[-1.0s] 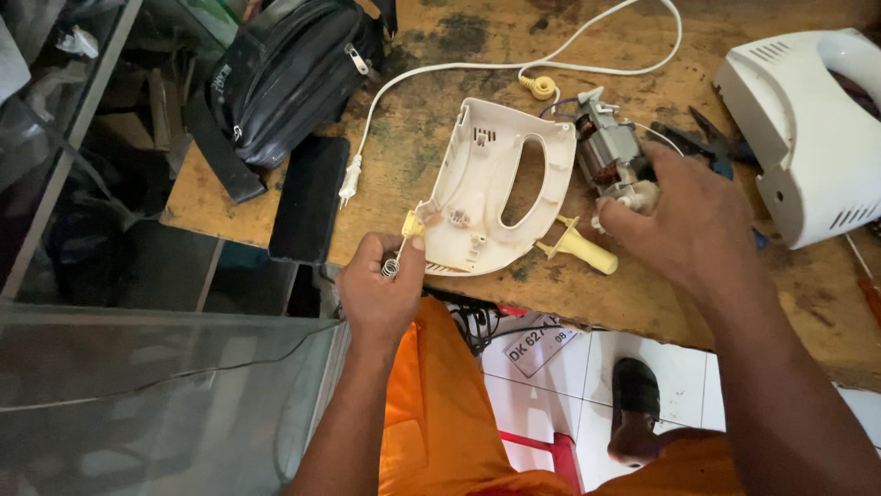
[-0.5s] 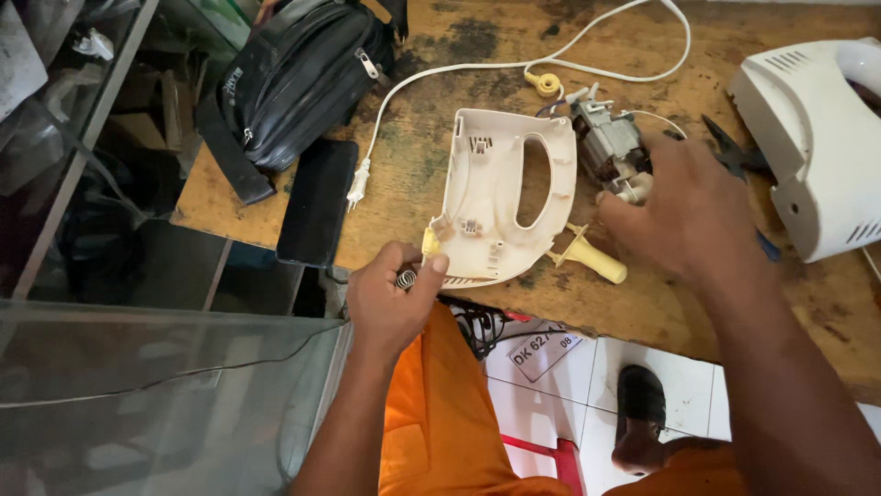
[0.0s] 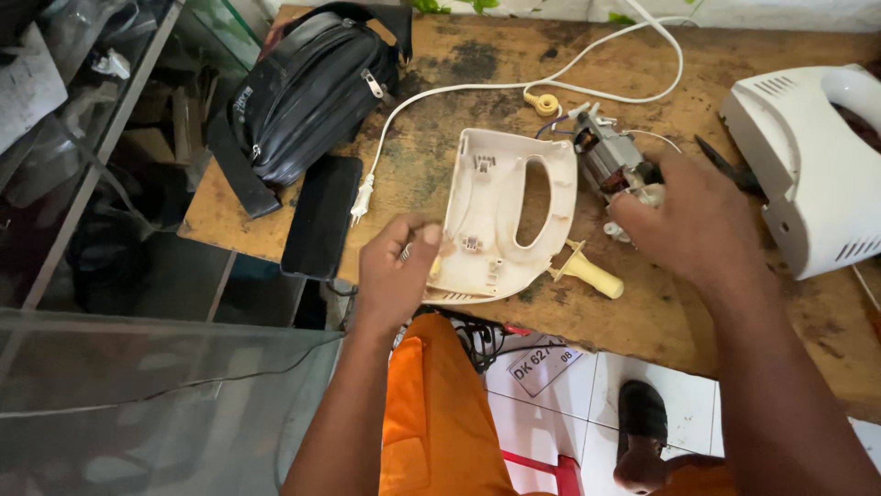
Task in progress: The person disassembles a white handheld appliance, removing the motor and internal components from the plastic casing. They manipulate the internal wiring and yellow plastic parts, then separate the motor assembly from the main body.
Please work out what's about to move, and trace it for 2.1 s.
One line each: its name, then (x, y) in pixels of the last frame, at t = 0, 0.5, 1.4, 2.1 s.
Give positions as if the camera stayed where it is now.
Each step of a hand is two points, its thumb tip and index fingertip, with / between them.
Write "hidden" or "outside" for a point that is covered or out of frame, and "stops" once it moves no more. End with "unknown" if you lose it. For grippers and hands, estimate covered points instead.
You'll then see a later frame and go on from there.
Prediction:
white plastic casing half: (507, 214) (508, 213) (530, 208) (527, 212)
electric motor assembly with white cord: (613, 161) (627, 147) (572, 156) (565, 155)
small metal spring: (406, 252) (420, 262) (487, 261) (464, 163)
left hand: (432, 231)/(440, 223) (456, 250)/(446, 212) (506, 238)/(499, 206) (488, 149)/(494, 153)
right hand: (625, 203)/(635, 152) (644, 181)/(659, 145) (585, 204)/(606, 150) (584, 205)/(606, 149)

